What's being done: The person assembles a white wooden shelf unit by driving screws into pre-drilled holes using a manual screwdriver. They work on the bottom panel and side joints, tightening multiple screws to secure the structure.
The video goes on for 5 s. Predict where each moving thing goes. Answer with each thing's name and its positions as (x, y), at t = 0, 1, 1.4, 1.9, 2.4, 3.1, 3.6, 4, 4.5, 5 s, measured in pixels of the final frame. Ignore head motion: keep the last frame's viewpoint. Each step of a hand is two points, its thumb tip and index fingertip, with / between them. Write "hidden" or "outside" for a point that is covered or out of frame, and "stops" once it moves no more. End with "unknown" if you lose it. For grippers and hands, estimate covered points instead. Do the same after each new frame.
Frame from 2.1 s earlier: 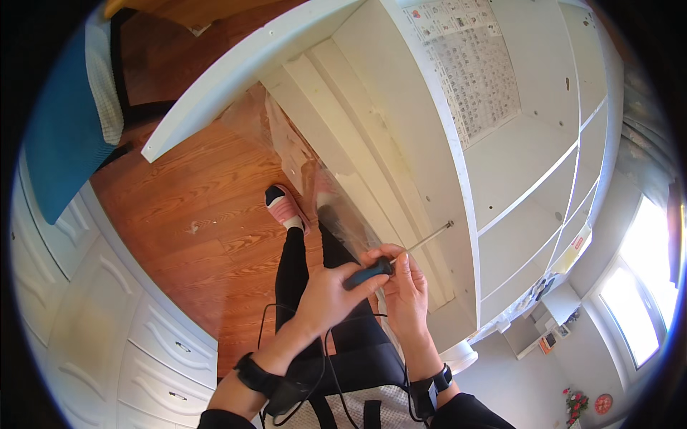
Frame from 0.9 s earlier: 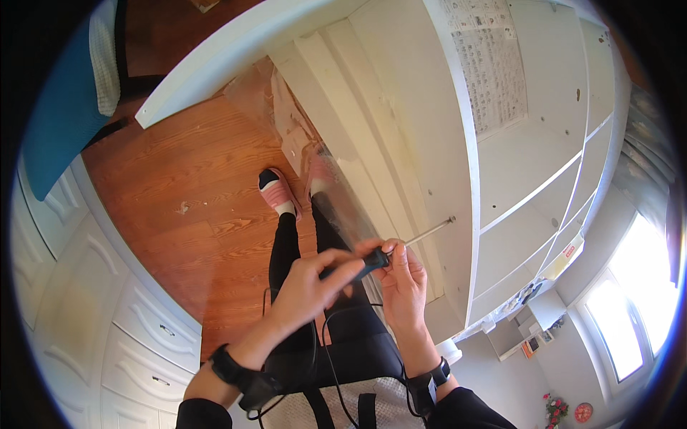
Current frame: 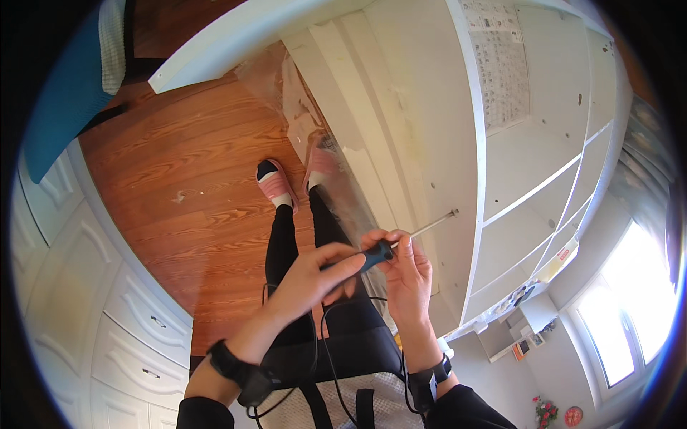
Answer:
left hand: (360, 262)/(361, 266) (380, 268)/(363, 249) (367, 251)/(362, 260) (358, 251)/(363, 269) (375, 274)/(362, 250) (366, 266)/(373, 284) (353, 250)/(367, 285) (361, 264)/(367, 269) (352, 262)/(355, 259) (336, 282)/(328, 261)

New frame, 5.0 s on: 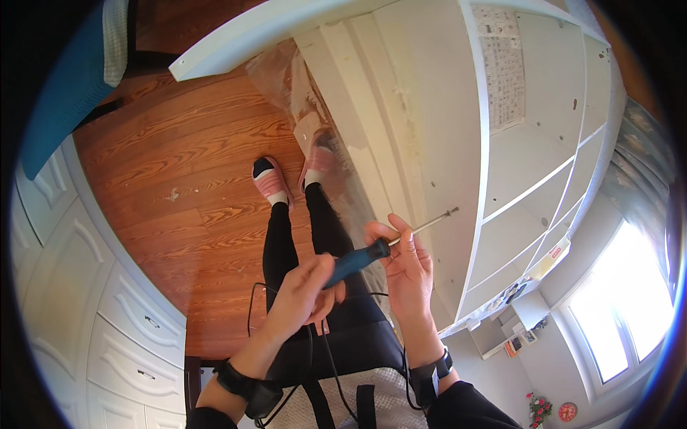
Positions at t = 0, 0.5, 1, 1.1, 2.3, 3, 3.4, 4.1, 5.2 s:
blue-handled screwdriver: (381, 248) (382, 251) (377, 245) (378, 247) (376, 247) (378, 254) (375, 251) (375, 254) (288, 257)
left hand: (340, 278)/(331, 258) (347, 280)/(333, 253) (347, 261)/(329, 242) (349, 275)/(332, 258) (352, 256)/(340, 243) (354, 267)/(350, 281) (352, 275)/(346, 259) (348, 265)/(350, 278) (271, 271)/(265, 290)
right hand: (412, 232)/(391, 222) (411, 230)/(392, 225) (463, 218)/(442, 196) (459, 216)/(445, 199) (458, 215)/(447, 205) (457, 212)/(443, 205) (454, 209)/(440, 198) (452, 211)/(441, 206) (401, 317)/(395, 309)

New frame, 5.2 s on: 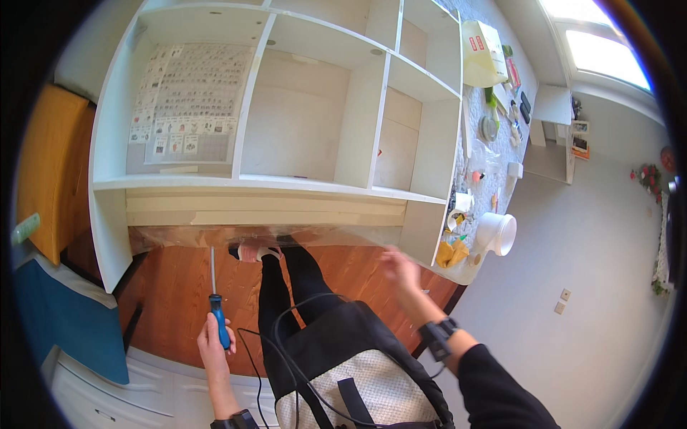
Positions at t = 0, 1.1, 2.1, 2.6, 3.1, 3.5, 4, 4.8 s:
blue-handled screwdriver: (216, 300) (243, 233) (249, 229) (250, 229) (250, 229) (250, 227) (241, 231) (251, 227)
left hand: (208, 315)/(227, 325) (250, 252)/(238, 248) (257, 248)/(246, 242) (259, 248)/(247, 242) (258, 249)/(241, 243) (241, 241)/(243, 240) (227, 237)/(255, 249) (109, 359)/(116, 339)
right hand: (394, 247)/(387, 245) (238, 198)/(237, 196) (243, 195)/(243, 193) (245, 195)/(246, 194) (248, 193)/(250, 190) (251, 186)/(253, 186) (240, 217)/(236, 224) (249, 211)/(247, 217)

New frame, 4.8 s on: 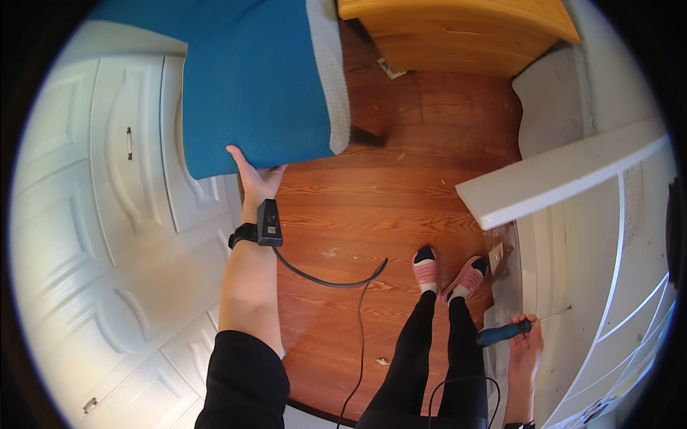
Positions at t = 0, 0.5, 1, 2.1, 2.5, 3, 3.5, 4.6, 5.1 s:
blue-handled screwdriver: (523, 326) (534, 325) (541, 319) (515, 313) (513, 316) (509, 305) (528, 305) (514, 284) (515, 286)
chair with blue cover: (258, 80) (274, 102) (274, 188) outside stops
metal screw: (569, 308) (569, 308) (569, 308) (569, 308) (569, 308) (569, 308) (569, 308) (560, 281) (561, 283)
left hand: (227, 148)/(256, 144) (242, 155)/(261, 141) (248, 258)/(264, 245) (426, 389)/(442, 388) (532, 417)/(525, 424) (493, 323)/(492, 305) (529, 309)/(510, 312) (505, 288)/(492, 285) (505, 296)/(492, 284)
right hand: (541, 322)/(529, 317) (548, 319)/(539, 315) (555, 312)/(545, 306) (532, 307)/(517, 302) (527, 309)/(513, 306) (522, 302)/(511, 296) (532, 311)/(510, 307) (519, 294)/(509, 281) (523, 294)/(512, 283)

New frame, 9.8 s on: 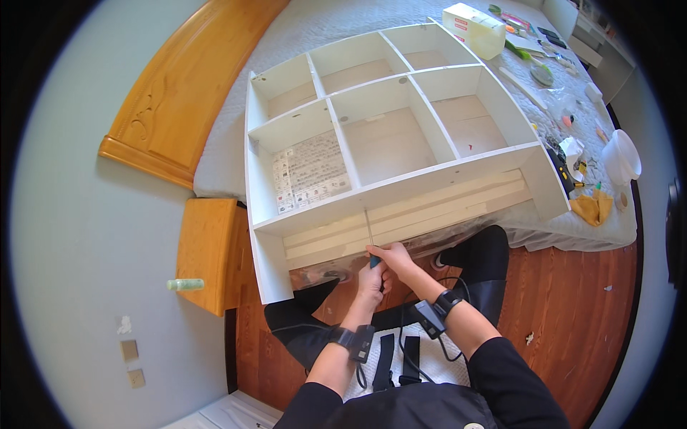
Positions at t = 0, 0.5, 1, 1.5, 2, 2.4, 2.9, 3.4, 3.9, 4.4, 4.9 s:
blue-handled screwdriver: (374, 253) (369, 252) (368, 253) (370, 254) (375, 254) (374, 253) (376, 255) (370, 255) (360, 264) (368, 258) (372, 257)
left hand: (384, 254)/(383, 268) (378, 255)/(377, 266) (380, 254)/(383, 265) (377, 258)/(377, 266) (380, 256)/(379, 266) (366, 257)/(384, 263) (379, 257)/(385, 268) (367, 258)/(379, 272) (369, 271)/(363, 278) (370, 263)/(372, 265) (373, 262)/(377, 265)
right hand: (369, 247)/(372, 258) (366, 253)/(370, 259) (367, 252)/(371, 259) (366, 250)/(365, 257) (377, 210)/(373, 216) (371, 209)/(363, 215) (372, 210)/(367, 213) (372, 207)/(364, 215) (371, 209)/(365, 214) (373, 215)/(365, 219) (372, 222)/(367, 217)

